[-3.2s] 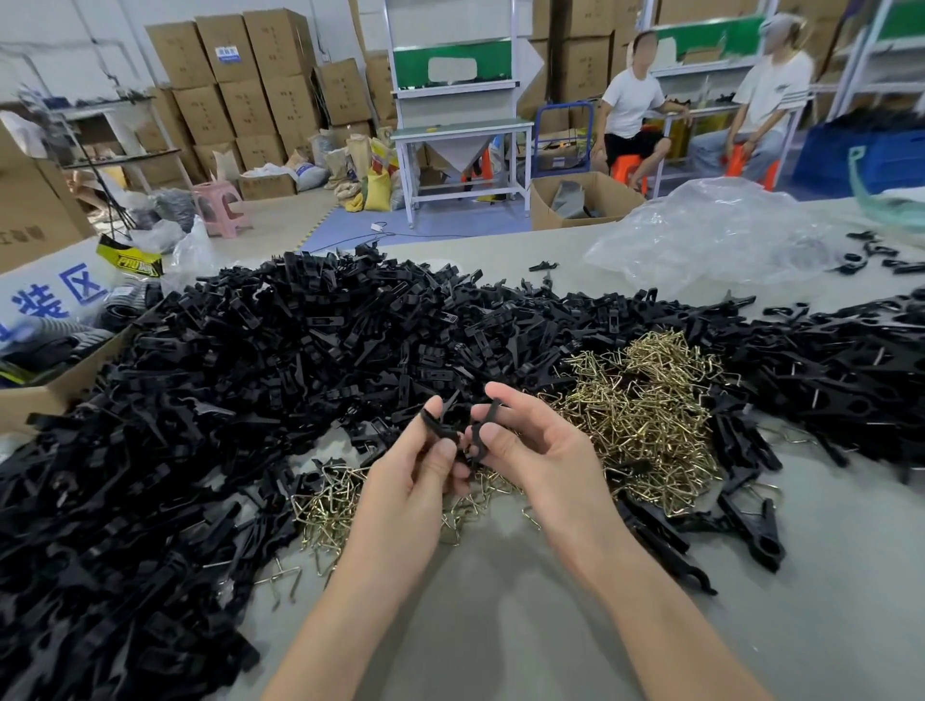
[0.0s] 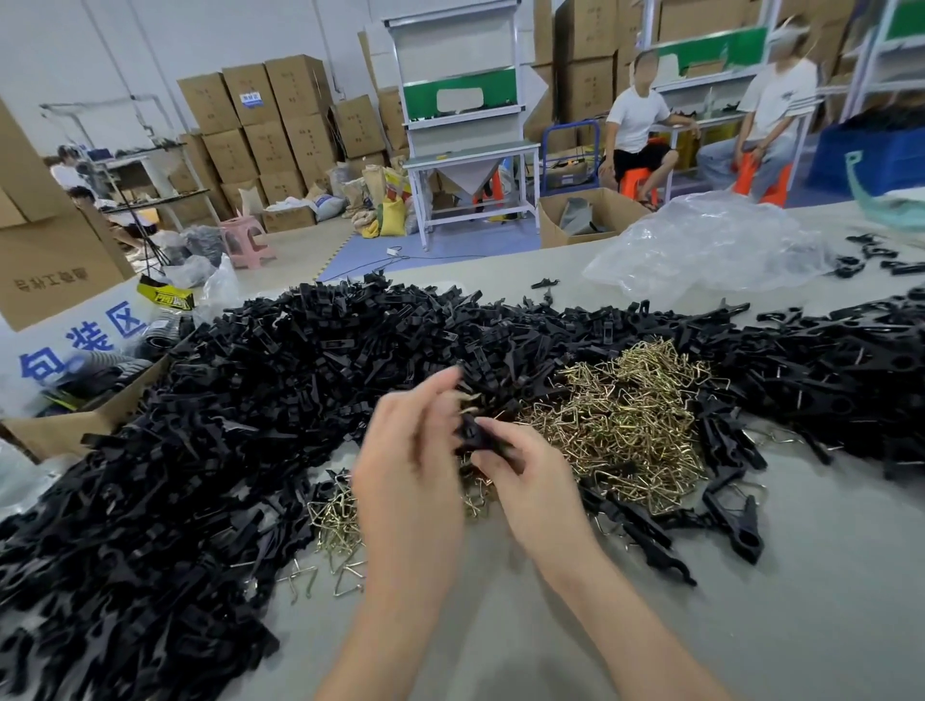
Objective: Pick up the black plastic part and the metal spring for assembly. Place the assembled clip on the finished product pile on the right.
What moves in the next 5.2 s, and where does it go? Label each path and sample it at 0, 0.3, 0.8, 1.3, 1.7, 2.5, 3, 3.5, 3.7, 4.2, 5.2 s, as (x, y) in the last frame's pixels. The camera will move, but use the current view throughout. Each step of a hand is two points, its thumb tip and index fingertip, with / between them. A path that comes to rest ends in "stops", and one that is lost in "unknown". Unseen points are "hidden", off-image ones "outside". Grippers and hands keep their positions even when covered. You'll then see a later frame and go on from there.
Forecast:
black plastic clip: (480, 438) (447, 456) (435, 470) (432, 471) (419, 480) (418, 514) (427, 486) (681, 322) hidden hidden hidden
brass wire spring: (467, 397) (402, 459) (418, 472) (419, 478) hidden hidden hidden hidden hidden hidden hidden
left hand: (441, 396)/(459, 378) (385, 458)/(389, 457) (404, 456)/(398, 436) (406, 461)/(401, 438) (398, 443)/(444, 455) (430, 457)/(448, 462) (407, 448)/(442, 447) (420, 468)/(447, 452) (433, 473)/(454, 459) (336, 492)/(306, 485) (386, 451)/(381, 417)
right hand: (474, 451)/(465, 420) (457, 469)/(447, 430) (444, 483)/(429, 453) (444, 483)/(428, 457) (401, 501)/(408, 470) (398, 525)/(393, 507) (413, 493)/(409, 471) (668, 331)/(705, 301) (763, 309)/(904, 299) (480, 463)/(464, 418) (463, 460)/(445, 437)

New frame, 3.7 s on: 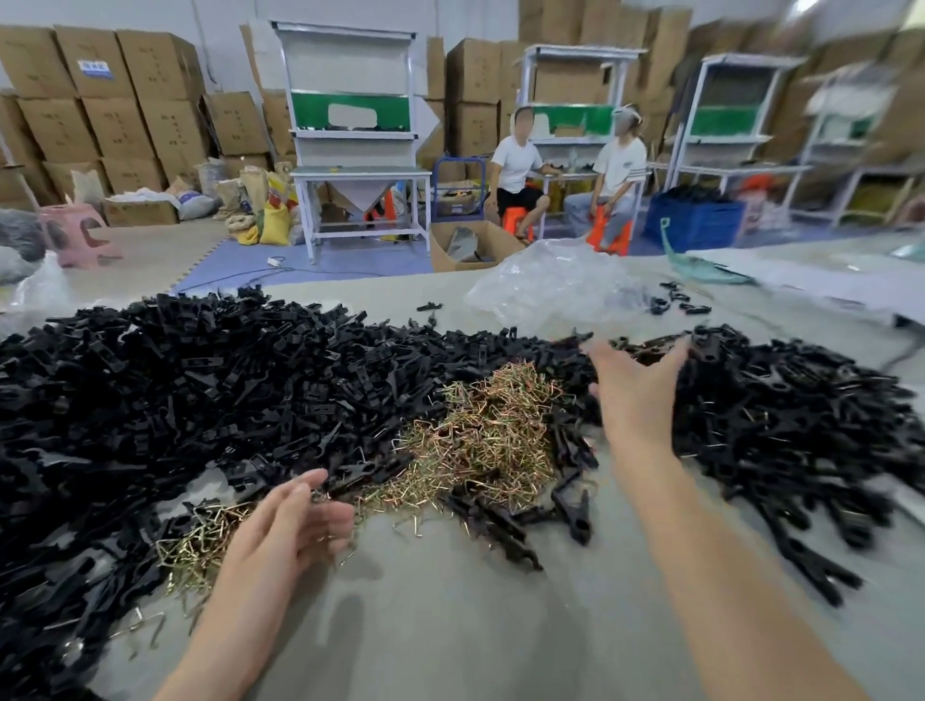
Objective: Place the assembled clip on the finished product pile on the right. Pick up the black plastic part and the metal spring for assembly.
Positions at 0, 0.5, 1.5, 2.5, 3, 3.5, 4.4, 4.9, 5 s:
black plastic clip: hidden hidden (229, 491) (299, 496) (271, 502) (317, 472) (319, 469) stops
left hand: (308, 491)/(331, 476) (194, 523)/(155, 519) (255, 473)/(251, 437) (287, 480)/(296, 436) (273, 488)/(278, 453) (296, 478)/(306, 445) (303, 483)/(307, 463) (303, 479)/(309, 460) (309, 482)/(315, 463)
right hand: (590, 337)/(678, 332) (357, 478)/(342, 434) (339, 476)/(321, 454) (288, 540)/(299, 468) (332, 483)/(325, 459) (331, 476)/(331, 437) (320, 490)/(322, 437) stops

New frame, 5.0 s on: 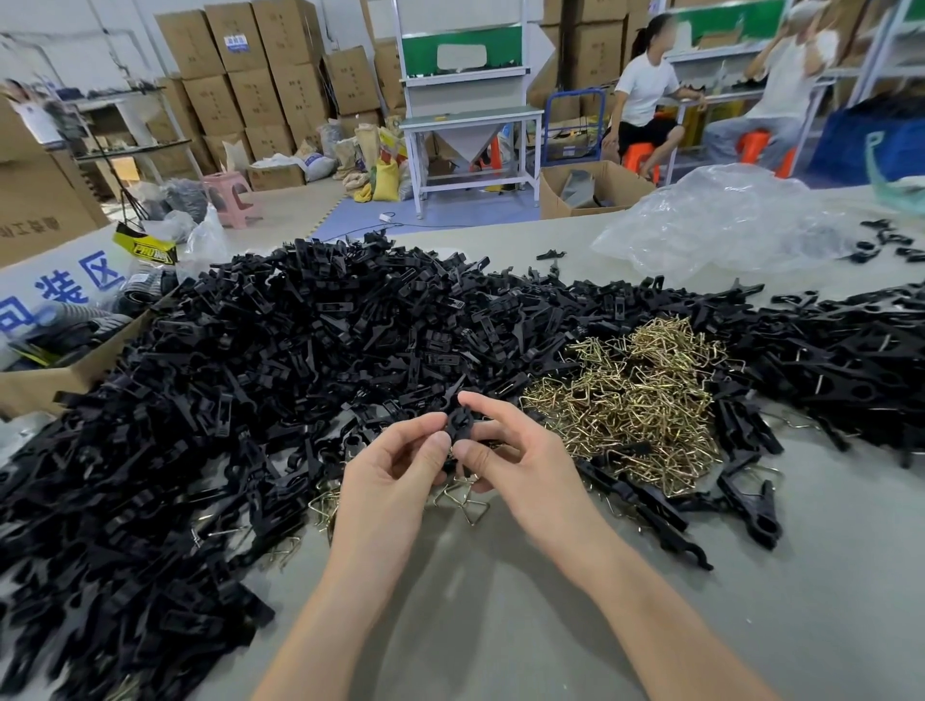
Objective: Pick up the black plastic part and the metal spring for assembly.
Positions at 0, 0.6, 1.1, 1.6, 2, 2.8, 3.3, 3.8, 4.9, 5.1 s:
black plastic clip: (457, 425) (469, 432) (506, 419) (501, 420) (472, 424) (449, 438) (457, 440) (453, 454) (462, 447) hidden
brass wire spring: hidden hidden hidden (461, 489) (429, 435) (425, 439) hidden hidden hidden hidden
left hand: (441, 437)/(448, 418) (411, 434)/(432, 410) (469, 489)/(463, 472) (455, 480)/(455, 483) (412, 429)/(433, 443) (436, 434)/(453, 435) (452, 444)/(474, 411) (454, 466)/(458, 435) (445, 434)/(470, 416) (438, 443)/(464, 431)
right hand: (452, 443)/(455, 389) (464, 431)/(488, 414) (510, 399)/(531, 388) (505, 401)/(526, 390) (467, 438)/(484, 413) (444, 450)/(457, 420) (478, 423)/(458, 405) (482, 434)/(456, 428) (484, 447)/(478, 426) (707, 320)/(706, 306)

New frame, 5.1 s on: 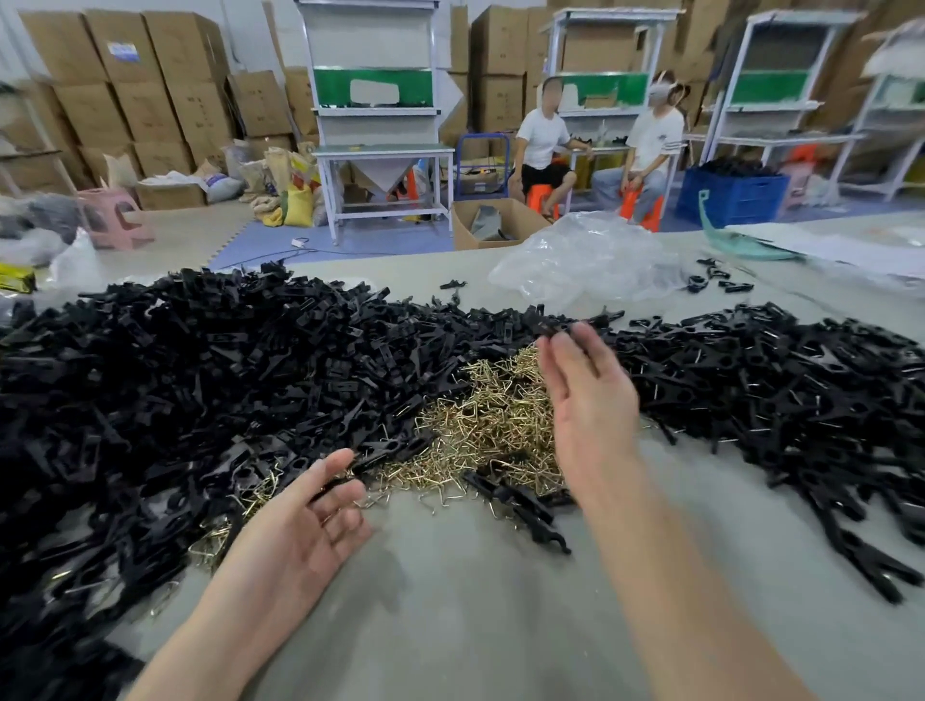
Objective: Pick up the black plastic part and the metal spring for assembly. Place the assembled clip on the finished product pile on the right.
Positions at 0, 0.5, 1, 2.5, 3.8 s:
left hand: (329, 463)/(358, 451) (238, 491)/(216, 468) (229, 489)/(225, 471) (297, 443)/(280, 401) (312, 450)/(326, 439)
right hand: (556, 341)/(561, 329) (440, 421)/(442, 385) (403, 444)/(389, 413) (372, 463)/(364, 432) (365, 462)/(352, 435)

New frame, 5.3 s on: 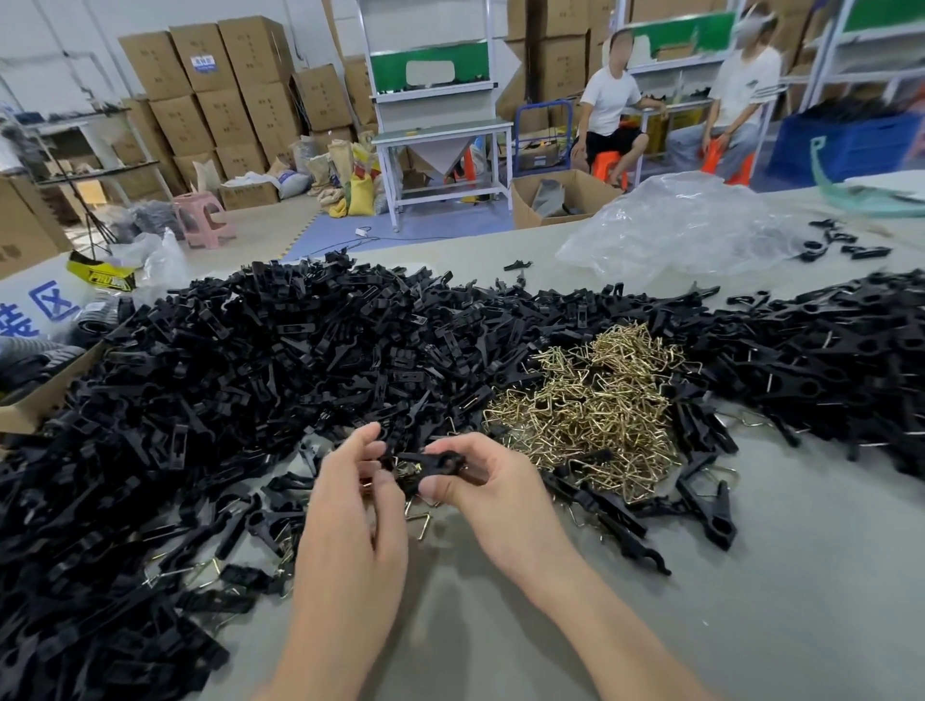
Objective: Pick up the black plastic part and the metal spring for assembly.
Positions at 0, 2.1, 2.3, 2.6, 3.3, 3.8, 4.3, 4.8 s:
black plastic clip: (429, 467) hidden hidden (495, 449) (444, 457) (437, 455) stops
brass wire spring: hidden hidden hidden (526, 371) (413, 464) (411, 462) (413, 467) (417, 468)
left hand: (383, 469)/(386, 424) (519, 415)/(561, 409) (510, 410)/(575, 391) (512, 363)/(541, 338) (407, 462)/(392, 446) (401, 458)/(389, 440) (404, 463)/(392, 447) (406, 462)/(396, 450)

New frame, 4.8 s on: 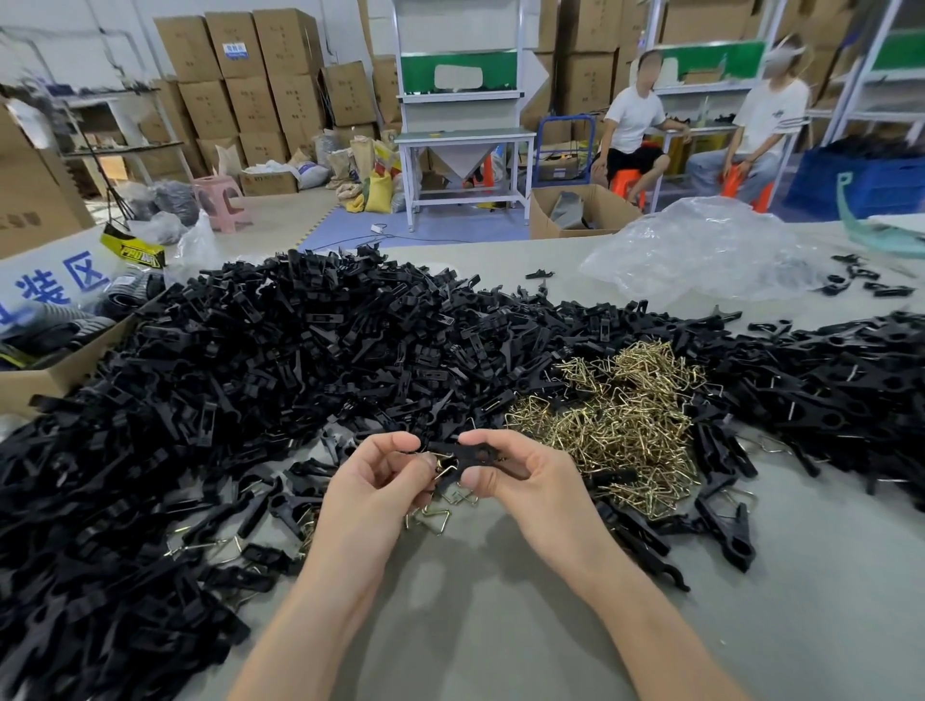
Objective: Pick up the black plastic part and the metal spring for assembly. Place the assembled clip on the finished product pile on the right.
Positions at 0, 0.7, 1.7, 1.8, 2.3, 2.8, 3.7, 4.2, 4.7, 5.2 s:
black plastic clip: (462, 458) (461, 465) (450, 479) (452, 469) (721, 287) hidden hidden hidden hidden hidden
black plastic clip halves: hidden hidden hidden hidden hidden hidden hidden (315, 463) (327, 456) (342, 447)
left hand: (432, 458)/(424, 446) (451, 461)/(478, 440) (440, 469)/(462, 452) (439, 458)/(469, 439) (418, 438)/(456, 438) (371, 448)/(384, 435) (358, 459)/(353, 437) (321, 430)/(334, 430) (311, 415)/(339, 404) (324, 401)/(360, 391)
right hand: (457, 476)/(456, 438) (471, 469)/(445, 437) (473, 479)/(460, 462) (476, 472)/(462, 454) (725, 320)/(714, 311) (517, 423)/(498, 403) (493, 435)/(470, 422) (497, 433)/(474, 419) (472, 442)/(445, 429) (377, 499)/(368, 454)

